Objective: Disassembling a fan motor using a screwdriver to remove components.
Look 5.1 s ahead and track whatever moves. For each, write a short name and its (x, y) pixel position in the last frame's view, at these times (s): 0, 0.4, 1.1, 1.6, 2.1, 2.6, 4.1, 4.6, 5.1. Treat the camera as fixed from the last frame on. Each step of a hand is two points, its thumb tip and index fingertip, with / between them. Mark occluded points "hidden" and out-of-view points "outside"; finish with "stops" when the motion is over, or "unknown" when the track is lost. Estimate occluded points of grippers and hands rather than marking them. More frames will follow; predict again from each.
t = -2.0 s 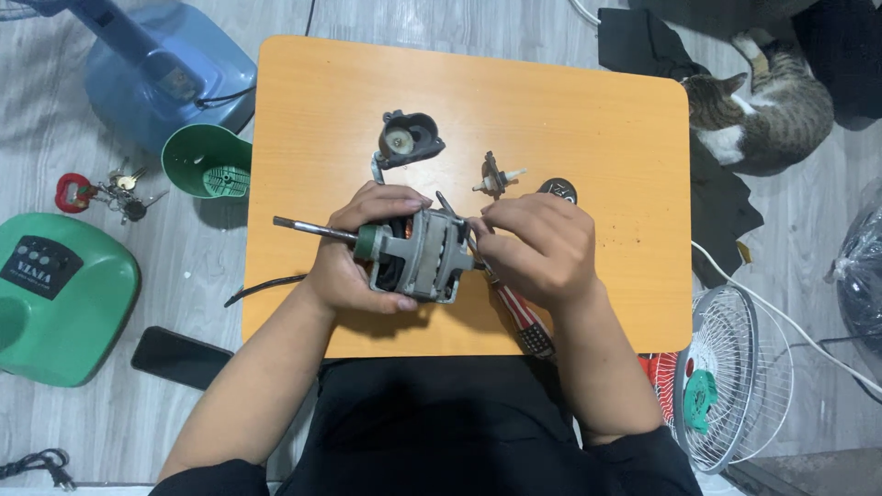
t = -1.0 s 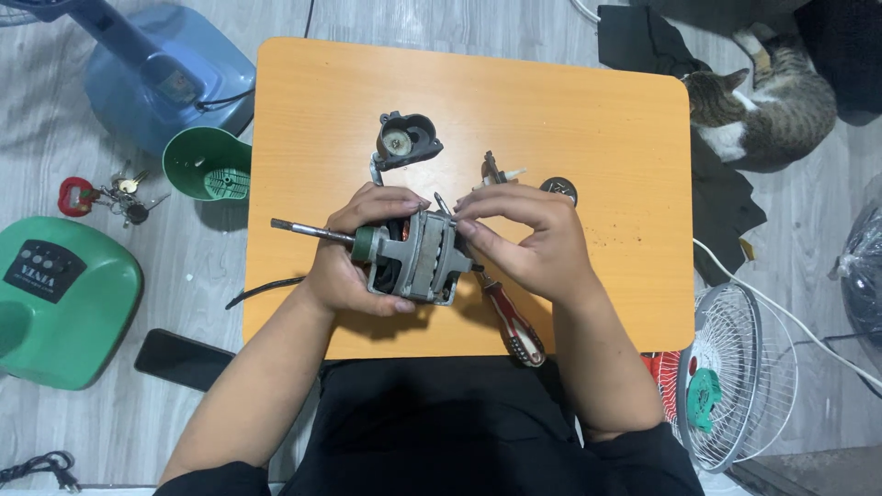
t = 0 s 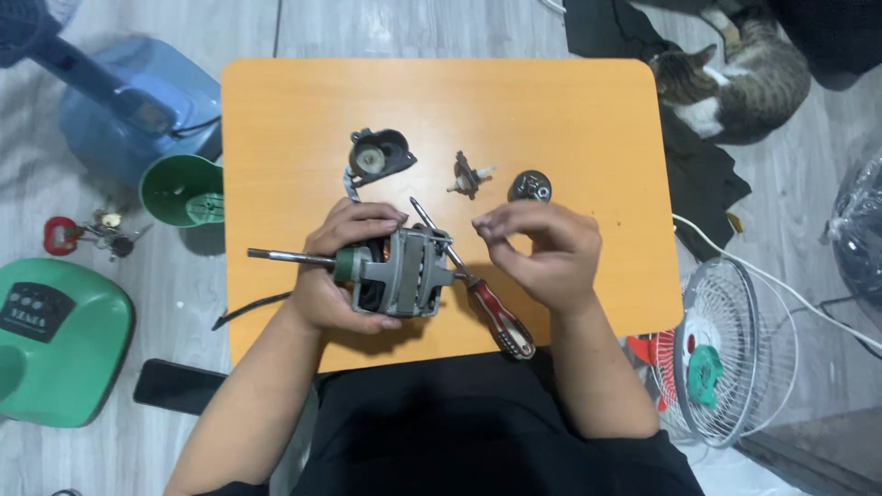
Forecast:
grey metal fan motor with green bracket: (402, 273) (398, 272) (396, 275) (381, 271) (360, 234) (308, 182) (372, 190) stops
screwdriver with stars-and-stripes handle: (475, 284) (475, 284) (475, 284) (475, 284) (475, 284) (502, 304) (542, 243) stops
dark gearbox housing: (380, 154) (380, 154) (380, 154) (380, 154) (346, 148) hidden (280, 179) stops
thin metal screw: (478, 223) (434, 237) (458, 272) (545, 203) (534, 193) hidden hidden hidden hidden
left hand: (410, 331)/(402, 224) (407, 333)/(395, 224) (397, 333)/(388, 233) (391, 334)/(372, 223) (356, 288)/(332, 188) (247, 203)/(296, 156) (381, 218)/(348, 167) (384, 221)/(350, 167) (384, 227)/(348, 169)
right hand: (479, 232)/(490, 233) (439, 245)/(443, 241) (465, 266)/(469, 256) (556, 208)/(553, 188) (539, 200)/(538, 181) (488, 355)/(509, 288) (631, 230)/(633, 232) (630, 229)/(631, 235) (632, 241)/(634, 244)

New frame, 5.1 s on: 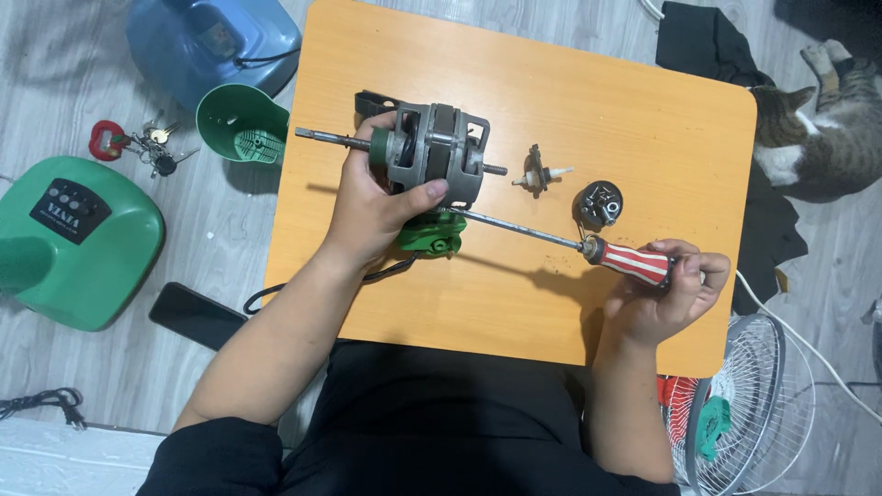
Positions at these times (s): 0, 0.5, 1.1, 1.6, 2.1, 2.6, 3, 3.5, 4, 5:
grey metal fan motor with green bracket: (436, 154) (439, 160) (418, 146) (447, 167) (435, 161) (436, 154) (425, 149) (432, 152) stops
screwdriver with stars-and-stripes handle: (593, 251) (598, 254) (590, 278) (621, 280) (608, 273) (602, 265) (581, 237) (582, 245) stops
left hand: (439, 191)/(412, 119) (441, 202)/(411, 120) (417, 186)/(397, 119) (447, 207)/(423, 130) (436, 198)/(412, 124) (445, 196)/(404, 123) (444, 180)/(400, 119) (453, 185)/(405, 121) stops
right hand: (691, 262)/(692, 267) (694, 264)/(700, 270) (681, 341)/(695, 299) (790, 356)/(758, 260) (750, 344)/(732, 254) (760, 319)/(680, 263) (674, 261)/(669, 245) (684, 270)/(662, 236) (655, 265)/(676, 245) (648, 273)/(721, 234)

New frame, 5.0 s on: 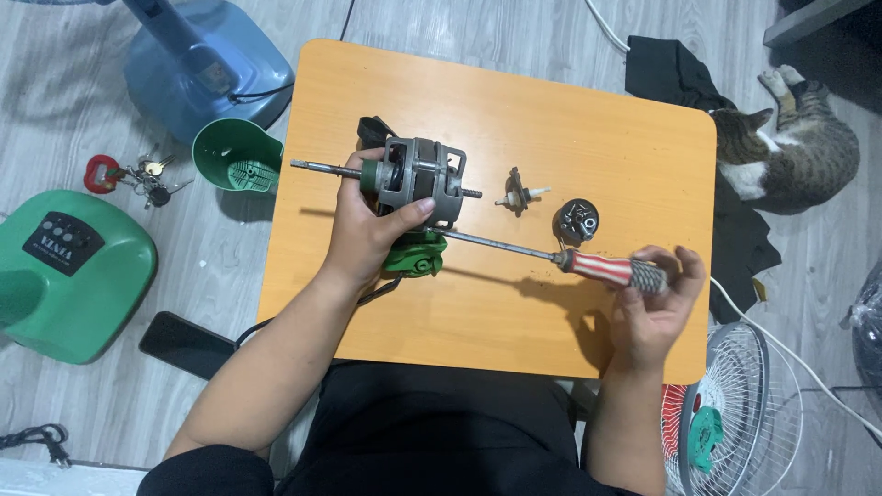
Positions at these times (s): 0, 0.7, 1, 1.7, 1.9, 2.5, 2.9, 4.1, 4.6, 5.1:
screwdriver with stars-and-stripes handle: (565, 260) (574, 261) (573, 272) (575, 272) (572, 269) (572, 261) (575, 268) (571, 262) (574, 261) (585, 269)
right hand: (624, 286)/(687, 248) (685, 301)/(715, 229) (625, 301)/(722, 242) (668, 301)/(664, 291) (656, 300)/(674, 278) (651, 284)/(671, 284) (670, 281)/(658, 270) (683, 271)/(635, 243) (638, 279)/(665, 249) (621, 297)/(694, 263)

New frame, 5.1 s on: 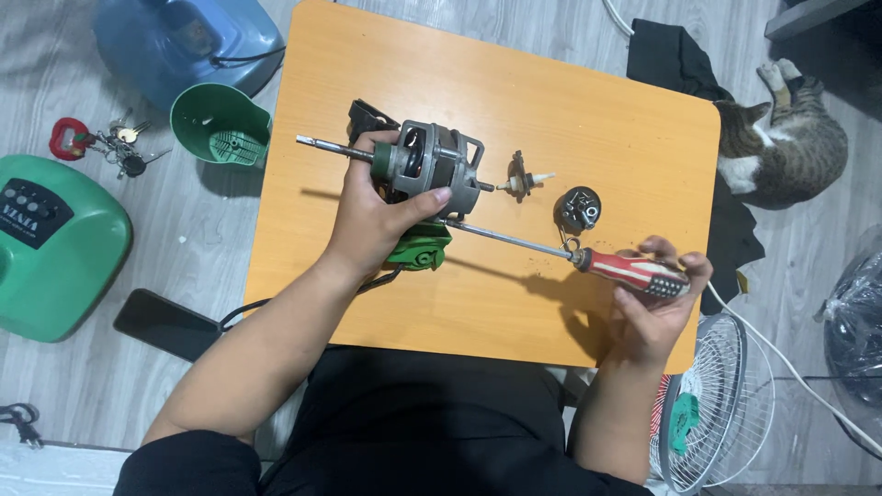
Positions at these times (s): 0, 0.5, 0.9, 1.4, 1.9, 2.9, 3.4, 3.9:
right hand: (616, 288)/(691, 258) (676, 268)/(647, 232) (694, 282)/(677, 240) (619, 279)/(667, 249) (670, 277)/(642, 238) (645, 271)/(663, 239) (637, 278)/(680, 271) (640, 288)/(703, 269)

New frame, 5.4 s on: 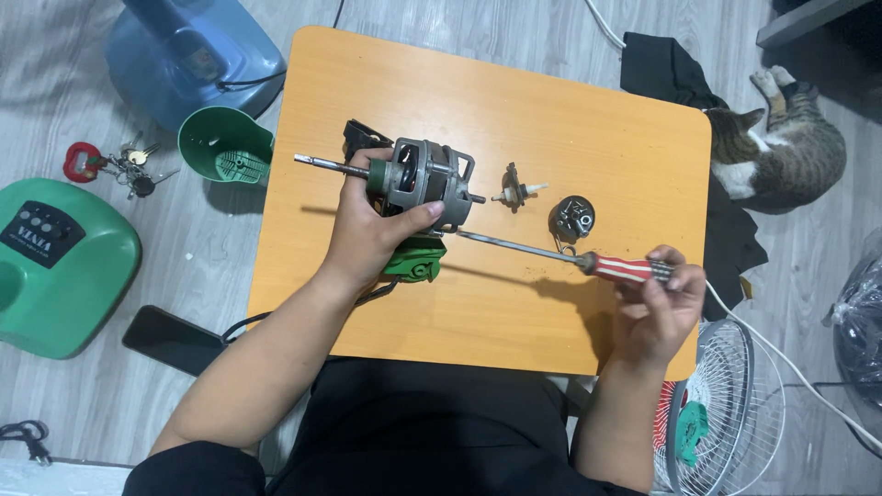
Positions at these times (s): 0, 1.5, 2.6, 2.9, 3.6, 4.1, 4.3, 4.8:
screwdriver with stars-and-stripes handle: (587, 263) hidden hidden (499, 251) stops
right hand: (656, 279)/(673, 288) (454, 238)/(455, 234) (450, 236)/(449, 229) (455, 238)/(451, 246) (452, 234)/(450, 233) (446, 256)/(450, 246) (449, 255)/(448, 242) (450, 244)/(451, 238)

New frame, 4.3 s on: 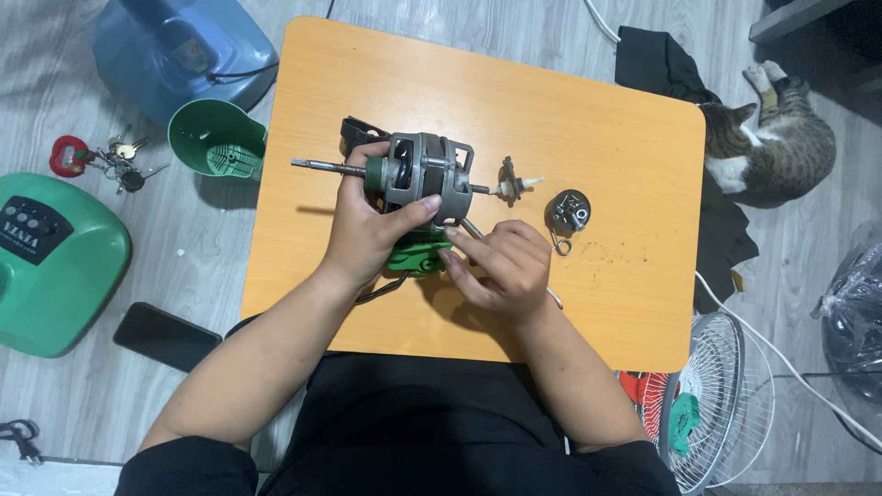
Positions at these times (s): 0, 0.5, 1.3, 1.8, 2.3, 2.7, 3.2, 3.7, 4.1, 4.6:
grey metal fan motor with green bracket: (427, 178) (425, 176) (426, 175) (428, 176) (435, 181) (408, 221) (334, 181) (345, 186) (356, 181) (367, 186)
screwdriver with stars-and-stripes handle: (499, 251) (499, 251) (499, 251) (499, 251) (499, 251) (499, 251) (508, 243) (550, 243) (638, 317) (593, 345)
dark gearbox housing: (361, 134) (361, 134) (361, 134) (361, 134) (383, 118) (451, 138) (432, 146) stops
thin metal screw: (441, 230) (440, 229) (526, 215) (577, 220) (571, 213) (565, 210) hidden hidden hidden hidden
left hand: (440, 205)/(399, 149) (439, 205)/(398, 150) (442, 206)/(395, 146) (446, 209)/(397, 146) (445, 224)/(403, 150) (363, 249)/(411, 155) (288, 157)/(396, 126) (307, 153)/(404, 133) (293, 160)/(388, 148) (299, 172)/(384, 128)
right hand: (450, 250)/(449, 236) (450, 239)/(451, 232) (538, 220)/(538, 212) (585, 233)/(588, 225) (577, 229)/(579, 218) (560, 225)/(570, 209) (508, 283)/(521, 244) (569, 282)/(617, 263) (672, 302)/(730, 385) (658, 388)/(697, 392)

